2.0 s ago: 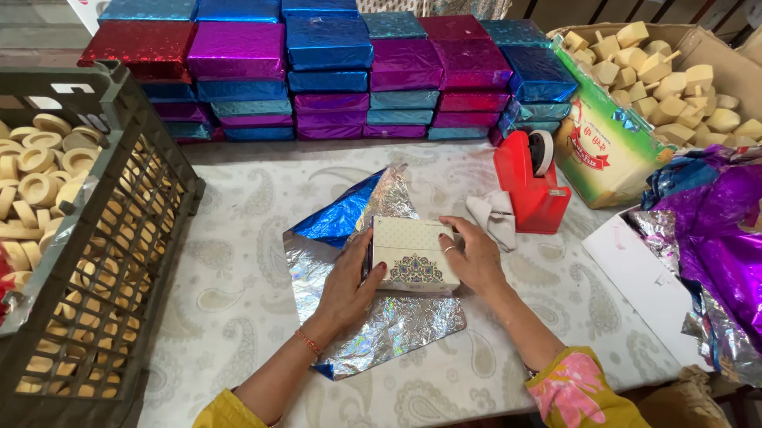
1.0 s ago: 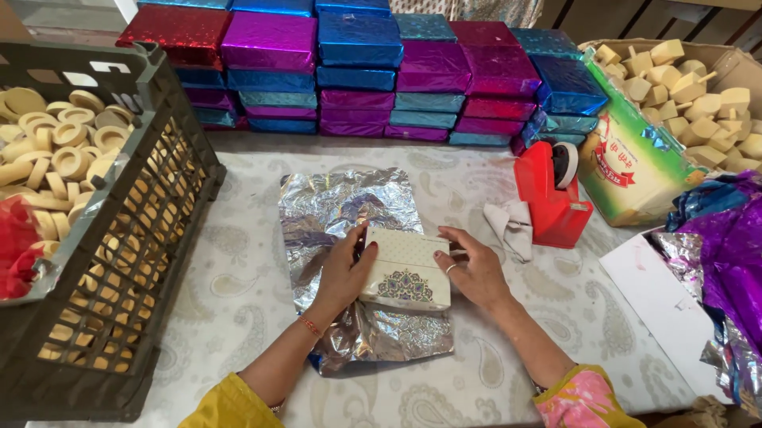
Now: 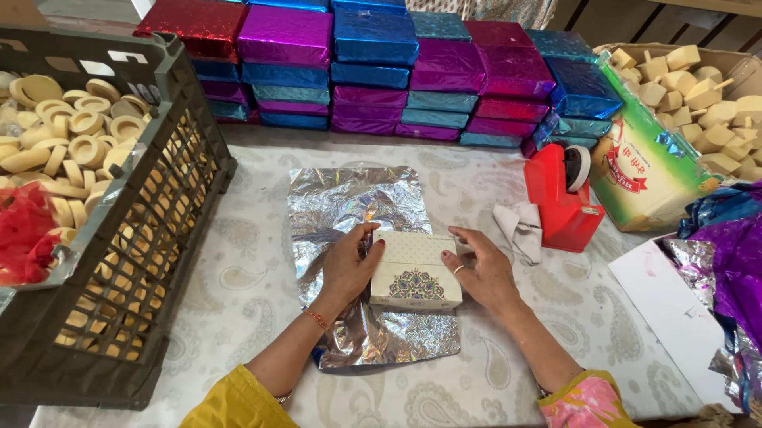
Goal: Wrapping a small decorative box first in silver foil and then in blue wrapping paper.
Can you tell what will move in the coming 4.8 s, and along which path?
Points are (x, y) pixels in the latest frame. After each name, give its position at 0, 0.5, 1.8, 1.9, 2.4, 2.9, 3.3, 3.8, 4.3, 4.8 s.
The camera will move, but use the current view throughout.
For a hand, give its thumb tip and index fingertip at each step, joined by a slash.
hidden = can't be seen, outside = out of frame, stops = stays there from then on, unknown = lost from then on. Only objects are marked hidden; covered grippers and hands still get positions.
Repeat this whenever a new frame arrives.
small cream decorative box: (416, 271) (410, 268) (425, 251) (425, 250) (428, 247) (445, 244) (480, 218) (443, 232) (431, 249) (445, 239)
blue and silver foil wrapping sheet: (369, 266) (369, 266) (369, 266) (369, 266) (376, 262) (381, 243) (402, 233) (413, 247) stops
left hand: (382, 244)/(375, 227) (390, 257)/(384, 227) (388, 252)/(376, 247) (388, 251)/(377, 248) (388, 252)/(382, 249) (393, 257)/(383, 244) (395, 287)/(394, 257) (379, 249)/(375, 224) (372, 240)/(370, 222) (392, 284)/(386, 236)
right hand: (444, 255)/(451, 229) (414, 313)/(409, 260) (459, 241)/(468, 238) (455, 245)/(465, 238) (461, 241)/(465, 226) (472, 233)/(473, 224) (509, 221)/(519, 216) (462, 249)/(483, 219) (467, 272)/(456, 237) (464, 254)/(475, 225)

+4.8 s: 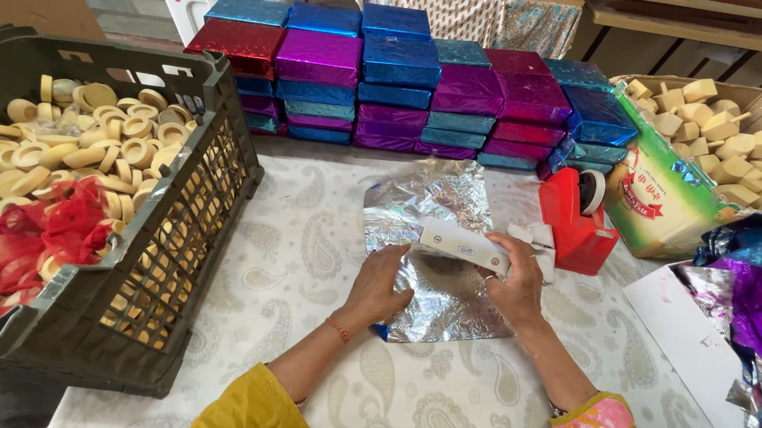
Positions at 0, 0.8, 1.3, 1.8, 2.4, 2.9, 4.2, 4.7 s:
small cream decorative box: (463, 250) (447, 255) (442, 253) (434, 254) (429, 257) stops
left hand: (409, 291)/(405, 245) (400, 286)/(391, 226) (391, 270)/(383, 224) (396, 249)/(389, 229) (390, 259)/(389, 230) (407, 268)/(411, 244) (418, 290)/(425, 262) (418, 290)/(424, 261)
right hand: (481, 265)/(493, 237) (482, 278)/(473, 245) (477, 279)/(469, 252) (459, 290)/(461, 260) (454, 297)/(452, 270) (451, 297)/(450, 271) stops

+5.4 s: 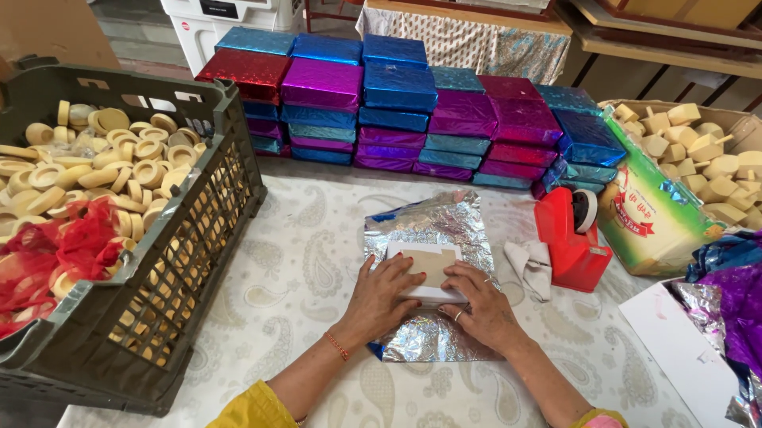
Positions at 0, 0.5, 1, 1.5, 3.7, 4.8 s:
small cream decorative box: (425, 271) (426, 271) (423, 271) (423, 274) (418, 287) (423, 280)
blue and silver foil wrapping sheet: (430, 276) (430, 276) (429, 274) (431, 276) (428, 295) (427, 287)
left hand: (416, 306)/(423, 277) (417, 305)/(422, 277) (422, 344)/(415, 337) (422, 337)/(417, 333) (340, 417)/(383, 403) (435, 377)/(433, 371)
right hand: (444, 311)/(447, 288) (444, 311)/(447, 287) (445, 310)/(447, 287) (449, 305)/(449, 289) (430, 329)/(434, 299) (440, 316)/(441, 291)

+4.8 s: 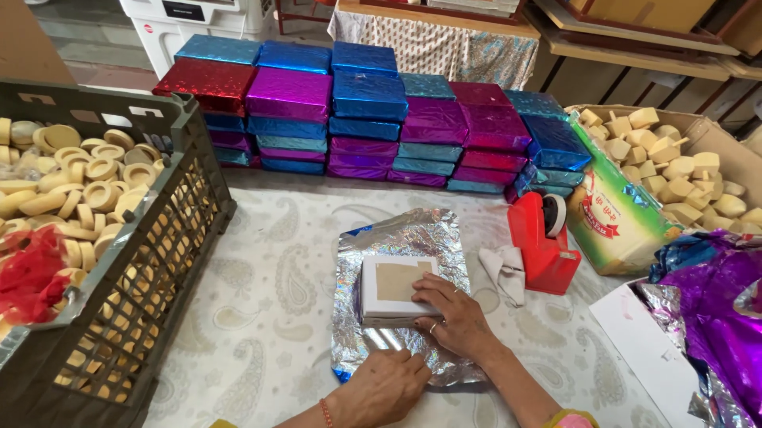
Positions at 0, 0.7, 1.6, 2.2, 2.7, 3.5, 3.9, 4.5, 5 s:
small cream decorative box: (399, 289) (402, 284) (415, 267) (416, 271) (413, 272) (407, 273) (408, 271) hidden hidden
blue and silver foil wrapping sheet: (402, 297) (404, 285) (401, 267) (406, 270) (409, 272) (408, 273) (409, 270) (417, 280) (414, 283)
left hand: (414, 388)/(412, 382) (423, 360)/(421, 354) (411, 266)/(406, 263) (410, 287)/(409, 268) (408, 278)/(409, 258) (390, 225)/(355, 177) (388, 214)/(394, 204) (416, 273)/(414, 274) (414, 296)/(412, 295)
right hand: (418, 325)/(417, 299) (426, 312)/(423, 295) (443, 296)/(445, 280) (457, 271)/(461, 272) (428, 299)/(429, 290) (421, 303)/(418, 284) (422, 303)/(417, 284) (422, 302)/(421, 285) (422, 305)/(424, 292)

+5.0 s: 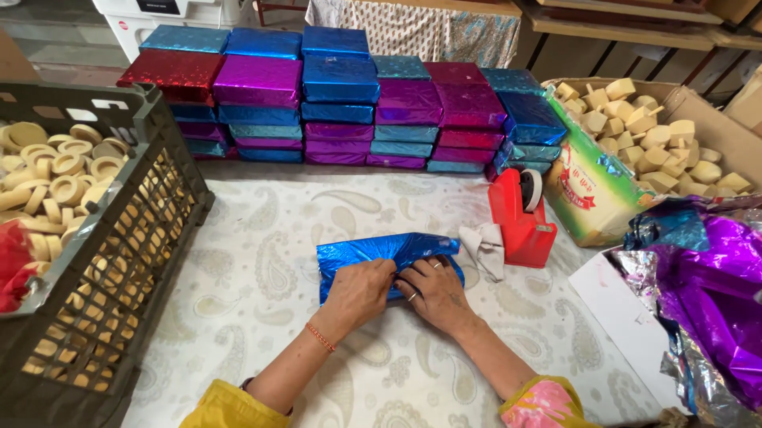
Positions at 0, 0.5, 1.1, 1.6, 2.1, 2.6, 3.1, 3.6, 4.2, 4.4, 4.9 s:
left hand: (389, 277)/(387, 276) (389, 279)/(391, 251) (384, 268)/(383, 270) (383, 298)/(387, 258) (382, 299)/(390, 271) (382, 298)/(387, 283) (382, 297)/(386, 282) (381, 297)/(386, 282) (382, 297)/(386, 281) (383, 297)/(387, 280) (378, 300)/(383, 265)
right hand: (398, 285)/(400, 273) (396, 289)/(399, 266) (394, 294)/(402, 267) (412, 292)/(412, 273) (433, 265)/(421, 244) (435, 275)/(428, 274) (461, 258)/(455, 254) (415, 292)/(410, 278) (427, 286)/(429, 283) (435, 275)/(432, 269) (452, 256)/(449, 250)

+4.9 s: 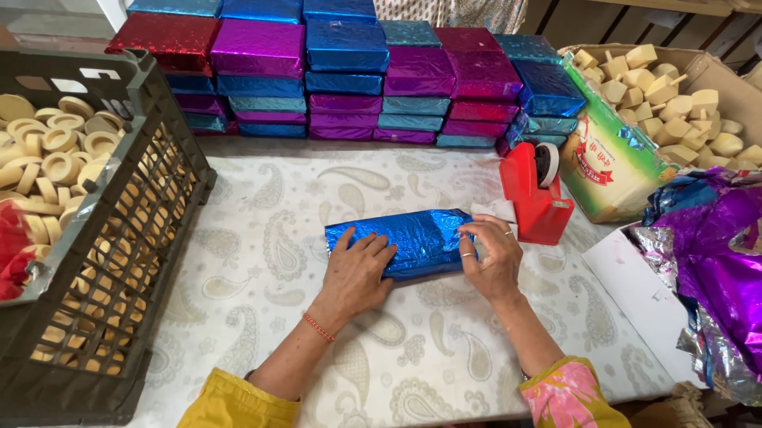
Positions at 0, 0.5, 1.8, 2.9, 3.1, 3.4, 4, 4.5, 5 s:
blue and silver foil wrapping sheet: (399, 244) (399, 232) (394, 240) (392, 243) (396, 240) (398, 237) (401, 227) stops
left hand: (389, 283)/(394, 247) (394, 272)/(395, 244) (355, 271)/(367, 237) (354, 248)/(360, 238) (390, 277)/(390, 239) (382, 278)/(382, 259) (392, 269)/(387, 261) (384, 274)/(381, 254) (392, 272)/(382, 246)
right hand: (465, 237)/(462, 230) (419, 265)/(413, 249) (414, 272)/(411, 243) (414, 271)/(413, 248) (415, 271)/(414, 249) (416, 269)/(414, 250) (409, 279)/(402, 249) (412, 272)/(407, 251) (415, 266)/(412, 242)

